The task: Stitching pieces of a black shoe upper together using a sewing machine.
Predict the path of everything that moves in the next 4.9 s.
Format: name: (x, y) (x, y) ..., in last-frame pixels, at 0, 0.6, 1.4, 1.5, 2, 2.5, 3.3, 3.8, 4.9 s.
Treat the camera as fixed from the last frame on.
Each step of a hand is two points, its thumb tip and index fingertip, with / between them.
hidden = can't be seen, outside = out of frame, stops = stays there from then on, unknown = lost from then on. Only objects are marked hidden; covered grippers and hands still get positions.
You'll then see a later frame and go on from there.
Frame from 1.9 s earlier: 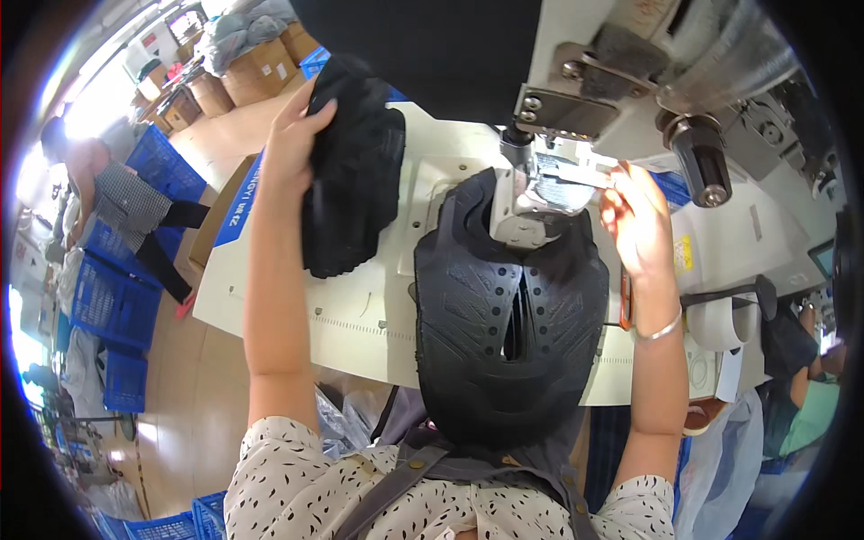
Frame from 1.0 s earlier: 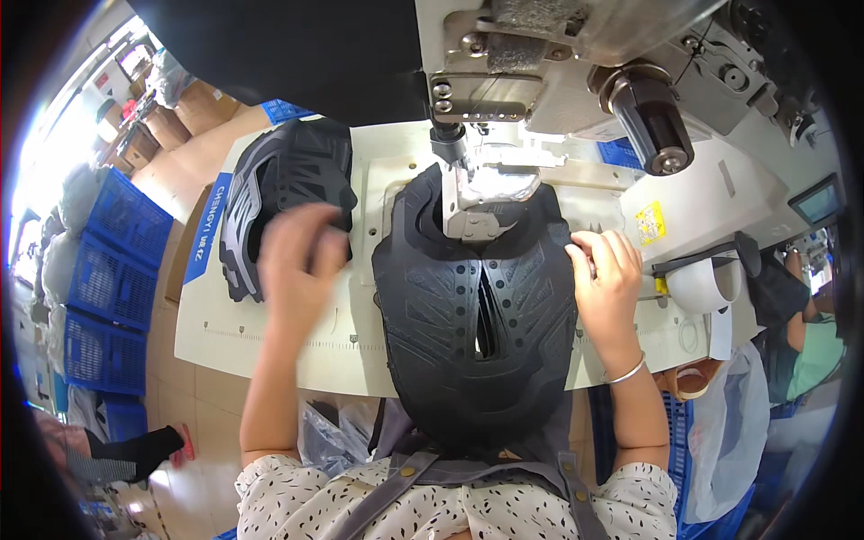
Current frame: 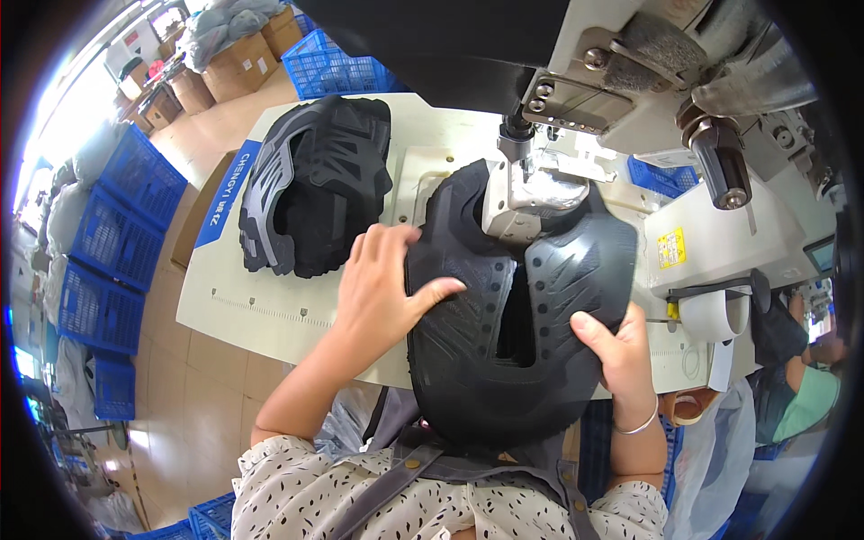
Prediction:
black shoe upper: (517, 313) (519, 285) (536, 258) (536, 255) (540, 226) (543, 218) (532, 224) (530, 225) (539, 229)
left hand: (450, 281)/(409, 232) (475, 288)/(500, 239) (487, 248)/(500, 246) (497, 273)/(498, 300) (493, 202)/(495, 235) (490, 187)/(499, 198) (520, 239)/(526, 260) (507, 215)/(508, 231) (498, 187)/(499, 202)
right hand: (571, 321)/(570, 287) (613, 264)/(593, 244) (618, 306)/(614, 267) (613, 309)/(607, 278) (611, 247)/(602, 230) (582, 249)/(569, 244) (529, 347)/(511, 346) (629, 221)/(622, 193) (628, 235)/(625, 198)

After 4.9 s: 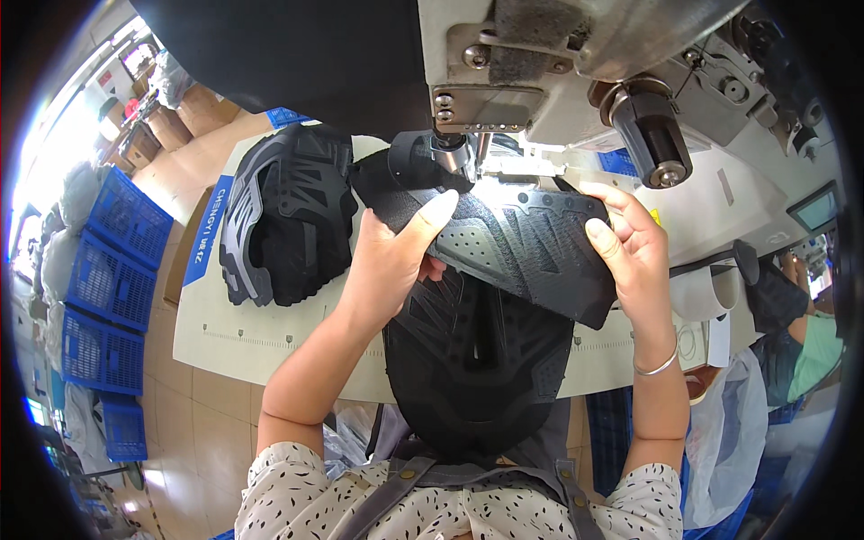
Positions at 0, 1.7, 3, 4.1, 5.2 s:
black shoe upper: (499, 232) (483, 198) (284, 206) stops
black shoe upper: (479, 344) (479, 344) (479, 344) (484, 319) (477, 320)
left hand: (447, 197)/(453, 212) (402, 214)/(368, 226) (255, 242)/(214, 200) (437, 328)/(398, 241) (416, 330)/(436, 296)
right hand: (592, 226)/(585, 188) (598, 225)/(603, 189) (560, 305)/(574, 259) (581, 256)/(584, 251) (588, 283)/(576, 241)

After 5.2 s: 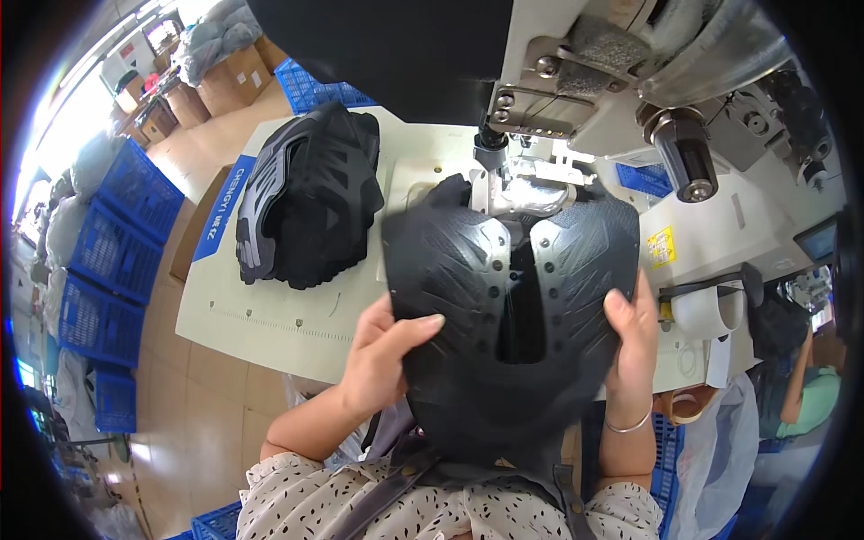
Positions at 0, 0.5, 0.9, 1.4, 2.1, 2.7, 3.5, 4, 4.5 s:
black shoe upper: (513, 310) (517, 264) (524, 256) (528, 245) (530, 221) (520, 229) stops
left hand: (437, 321)/(459, 290) (469, 254)/(496, 237) (482, 249)/(505, 241) (479, 244)/(490, 255) (467, 189)/(480, 196) (525, 270)/(519, 305) (499, 234)/(505, 258) (496, 226)/(498, 244) (487, 208)/(488, 223)
right hand: (605, 290)/(596, 249) (600, 259)/(583, 235) (605, 294)/(603, 254) (598, 282)/(592, 257) (560, 261)/(550, 258) (505, 326)/(494, 336) (617, 218)/(612, 185) (612, 221)/(610, 188) (608, 229)/(605, 196)

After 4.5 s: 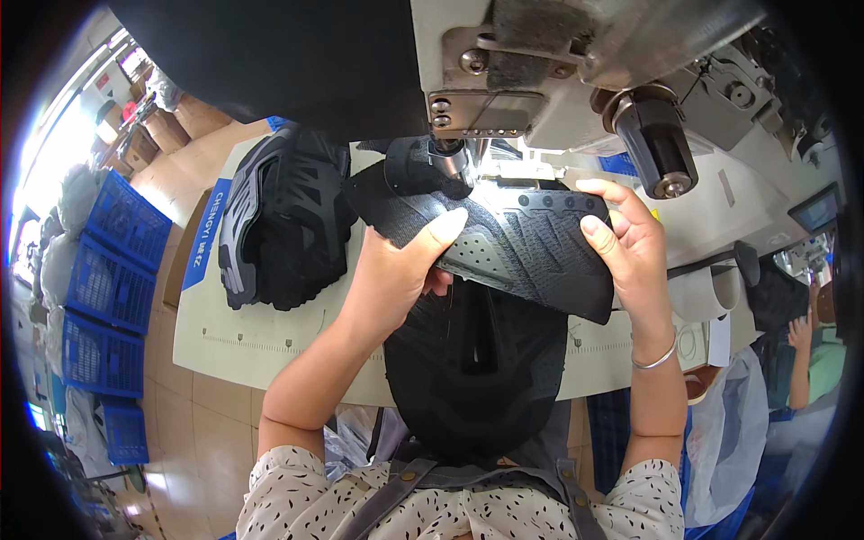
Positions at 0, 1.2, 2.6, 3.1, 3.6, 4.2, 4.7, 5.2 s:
black shoe upper: (493, 232) (486, 254) (370, 186) (282, 211) stops
black shoe upper: (477, 344) (477, 344) (477, 344) (477, 344) (477, 344) (472, 326) (477, 327) (481, 307)
left hand: (454, 215)/(458, 230) (406, 314)/(422, 310) (369, 123)/(365, 102) (235, 213)/(227, 205) (428, 322)/(402, 251) (435, 319)/(392, 239) (412, 313)/(369, 269) (432, 328)/(469, 274)
right hand: (586, 222)/(580, 187) (590, 312)/(600, 269) (585, 160)/(576, 157) (562, 276)/(567, 246) (563, 260)/(566, 248) (545, 263)/(561, 261) (551, 337)/(541, 305) (590, 297)/(572, 263)

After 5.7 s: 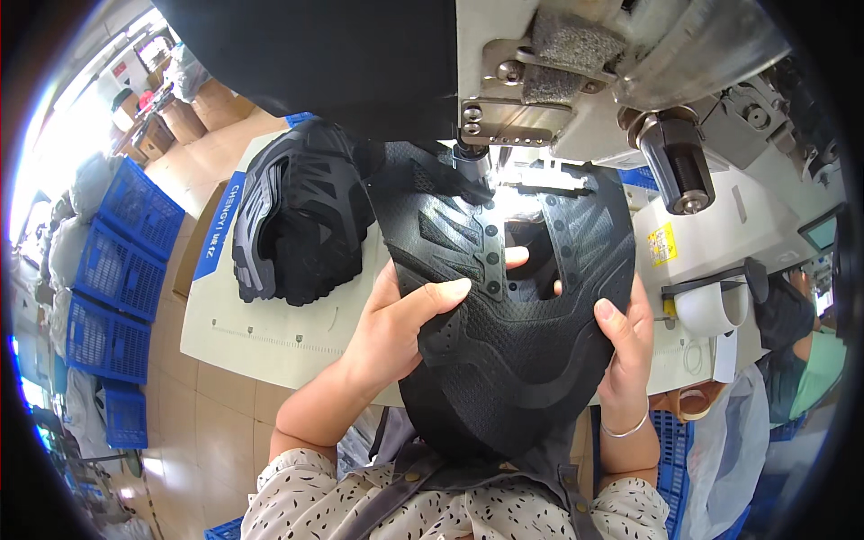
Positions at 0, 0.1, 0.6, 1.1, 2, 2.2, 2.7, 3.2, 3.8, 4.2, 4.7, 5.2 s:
black shoe upper: (513, 277) (512, 272) (516, 255) (514, 223) (505, 239) (492, 240) (502, 241) (512, 237) (510, 240) (514, 258) (511, 259) (505, 262)
left hand: (467, 282)/(496, 240) (467, 282)/(495, 252) (475, 272)/(489, 277) (462, 197)/(479, 209) (484, 258)/(495, 271) (480, 260)/(486, 267) (477, 242)/(476, 239) (475, 234)/(473, 231) (463, 217)/(465, 213) (465, 226)/(479, 239) (447, 278)/(458, 272) (425, 286)/(430, 288)
right hand: (606, 299)/(592, 253) (605, 311)/(596, 266) (594, 295)/(581, 291) (576, 253)/(563, 254) (470, 332)/(457, 335) (556, 355)/(549, 333) (622, 221)/(616, 192) (614, 223)/(608, 191) (609, 233)/(609, 195) (603, 277)/(601, 242) (602, 284)/(617, 242) (616, 295)/(616, 261)

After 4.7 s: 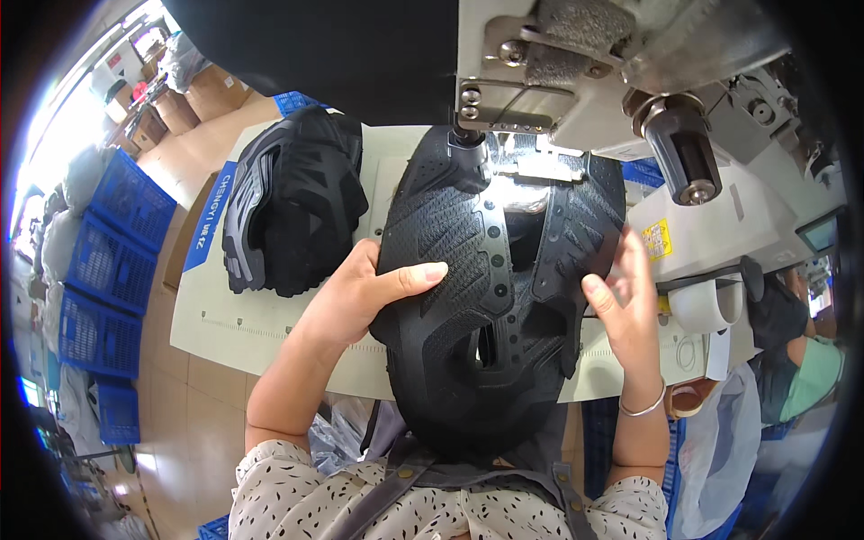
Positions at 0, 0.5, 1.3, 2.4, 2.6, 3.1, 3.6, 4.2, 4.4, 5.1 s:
black shoe upper: (506, 250) (500, 252) (491, 197) (295, 199) stops
black shoe upper: (479, 371) (479, 371) (479, 371) (479, 371) (479, 371) (482, 323) (488, 318) (507, 265) (512, 262) (511, 224)
left hand: (440, 269)/(451, 263) (417, 277)/(423, 280) (413, 192)/(381, 203) (217, 224)/(197, 225) (349, 275)/(332, 237) (429, 310)/(398, 228) (418, 336)/(447, 319) (452, 265)/(468, 220) (457, 263)/(470, 227) (452, 203)/(465, 225)
right hand: (597, 278)/(613, 235) (612, 289)/(612, 255) (603, 207)/(596, 181) (559, 273)/(567, 252) (569, 264)/(576, 258) (569, 287)/(589, 238) (580, 307)/(555, 282) (596, 280)/(580, 243) (594, 296)/(588, 253) (584, 252)/(575, 236)

